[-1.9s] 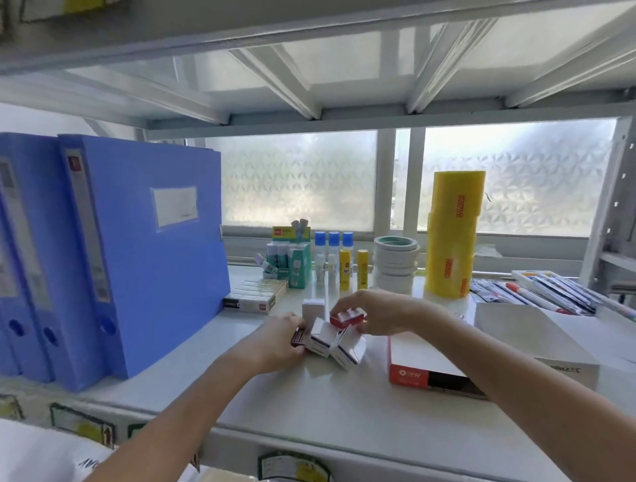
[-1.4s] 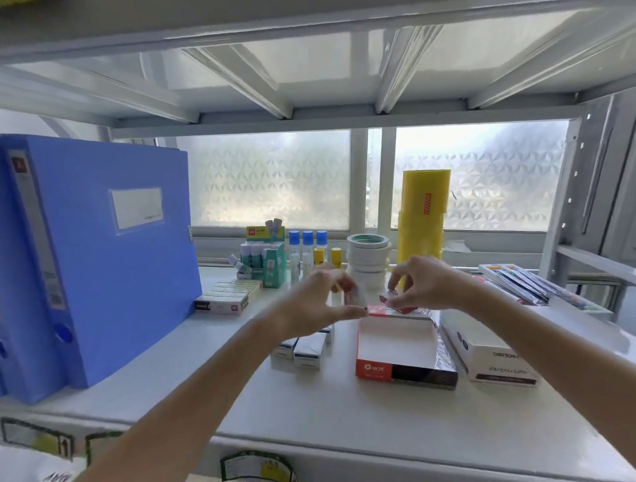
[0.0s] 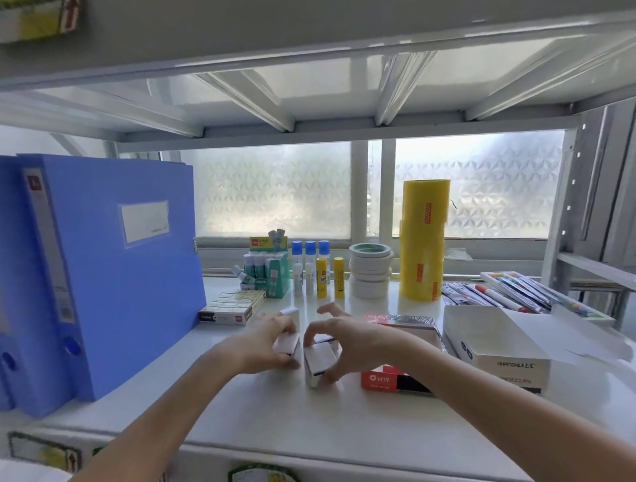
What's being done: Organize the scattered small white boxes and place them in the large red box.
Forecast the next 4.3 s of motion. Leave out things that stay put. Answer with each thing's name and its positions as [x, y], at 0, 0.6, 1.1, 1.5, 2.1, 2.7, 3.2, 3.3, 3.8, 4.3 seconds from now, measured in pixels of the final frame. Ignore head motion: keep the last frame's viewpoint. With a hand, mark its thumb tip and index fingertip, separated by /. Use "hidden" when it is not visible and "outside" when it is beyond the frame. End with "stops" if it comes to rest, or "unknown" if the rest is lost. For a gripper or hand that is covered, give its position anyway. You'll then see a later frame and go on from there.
small red and white staple box: hidden hidden [395, 361] [395, 361] [395, 361] [377, 360] [378, 348] [375, 350] [373, 361] [381, 348]
small red and white staple box: hidden [430, 356] [430, 356] [430, 356] [430, 356] [406, 353] [404, 357] [402, 368] [400, 363] [398, 349]
small white paper clip box: [287, 345] [502, 338] hidden hidden hidden hidden hidden hidden hidden hidden
small white paper clip box: [320, 363] [513, 328] [487, 329] hidden hidden hidden hidden hidden hidden hidden
small white paper clip box: [290, 318] [290, 318] [290, 323] [335, 288] [523, 338] stops
small white paper clip box: [324, 340] [324, 340] [325, 338] [403, 288] [518, 340] stops
left hand: [303, 358]/[297, 330] [513, 352]/[489, 327] [291, 334]/[286, 305] [339, 302]/[336, 282] [477, 311]/[467, 313] [379, 370]/[373, 348] [387, 362]/[382, 334] [382, 353]/[379, 339] [378, 370]/[380, 337] [386, 359]/[381, 323]
right hand: [318, 380]/[304, 342] [509, 351]/[481, 312] [334, 354]/[312, 317] [400, 314]/[392, 278] [505, 328]/[512, 326] [419, 369]/[389, 338] [399, 368]/[393, 356] [403, 371]/[395, 364] [405, 375]/[398, 343] [398, 361]/[392, 336]

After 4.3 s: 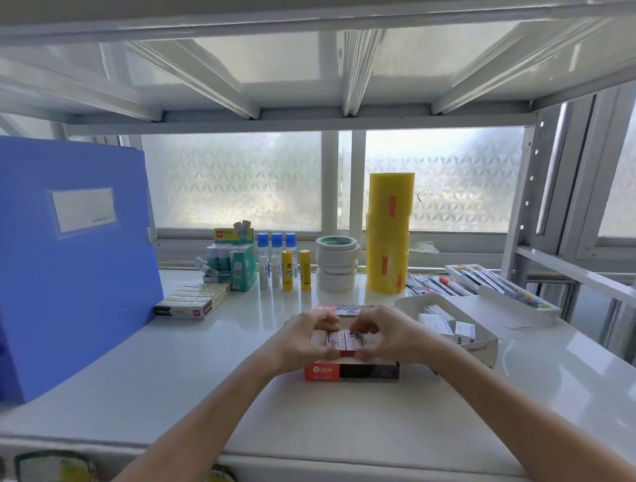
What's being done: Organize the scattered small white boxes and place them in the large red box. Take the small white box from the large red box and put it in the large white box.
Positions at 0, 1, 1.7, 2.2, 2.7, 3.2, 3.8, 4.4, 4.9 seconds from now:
small white paper clip box: [435, 325] [435, 325] [435, 325] [416, 320] [410, 314] [408, 293] [415, 318] [421, 318] hidden
small white paper clip box: [464, 331] hidden hidden [414, 319] [432, 297] [415, 290] [414, 303] [408, 317] hidden
large red and black display box: [352, 354] [349, 345] [337, 345] [356, 346] stops
large white paper clips carton: [449, 331] [444, 339] [407, 339] [418, 345] stops
left hand: [341, 352]/[339, 316] [398, 366]/[393, 360] [366, 356]/[364, 351] [410, 340]/[411, 317] [403, 330]/[398, 307] [400, 311]/[393, 283] [398, 335]/[398, 317] [394, 321]/[387, 323] [408, 319]/[405, 314]
right hand: [353, 354]/[350, 329] [455, 363]/[456, 349] [400, 354]/[404, 353] [420, 326]/[400, 307] [433, 321]/[429, 287] [411, 307]/[412, 274] [409, 317]/[411, 288] [414, 322]/[397, 315] [419, 317]/[413, 308]

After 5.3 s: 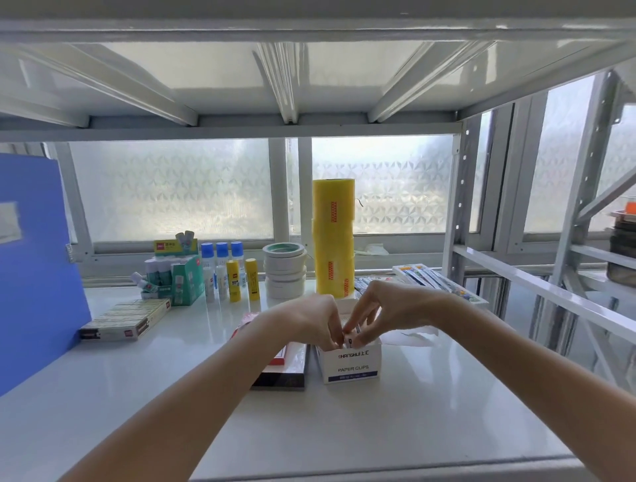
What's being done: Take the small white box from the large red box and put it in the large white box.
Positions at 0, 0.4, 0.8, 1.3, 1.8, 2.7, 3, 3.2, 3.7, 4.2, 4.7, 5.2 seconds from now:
small white paper clip box: hidden hidden hidden [343, 290] [333, 304] [338, 339] [338, 340] [337, 339] [338, 338] [338, 339] hidden hidden
small white paper clip box: hidden hidden hidden [375, 310] [385, 302] [399, 323] [413, 356] [421, 371] [367, 291] [359, 334] stops
left hand: [336, 345]/[342, 339] [335, 350]/[339, 341] [338, 343]/[345, 330] [344, 311]/[344, 272] [342, 320]/[329, 289] [323, 341]/[332, 331] [325, 340]/[335, 324] [323, 339]/[334, 323] [323, 341]/[329, 335] [324, 345]/[328, 341] [334, 348]/[330, 339] [340, 338]/[338, 318]
right hand: [350, 343]/[342, 332] [361, 336]/[352, 326] [358, 330]/[349, 315] [366, 304]/[362, 288] [370, 305]/[367, 290] [381, 336]/[391, 318] [397, 368]/[406, 354] [419, 399]/[428, 375] [370, 311]/[371, 276] [370, 350]/[360, 338] [360, 346]/[345, 317] [358, 343]/[346, 321]

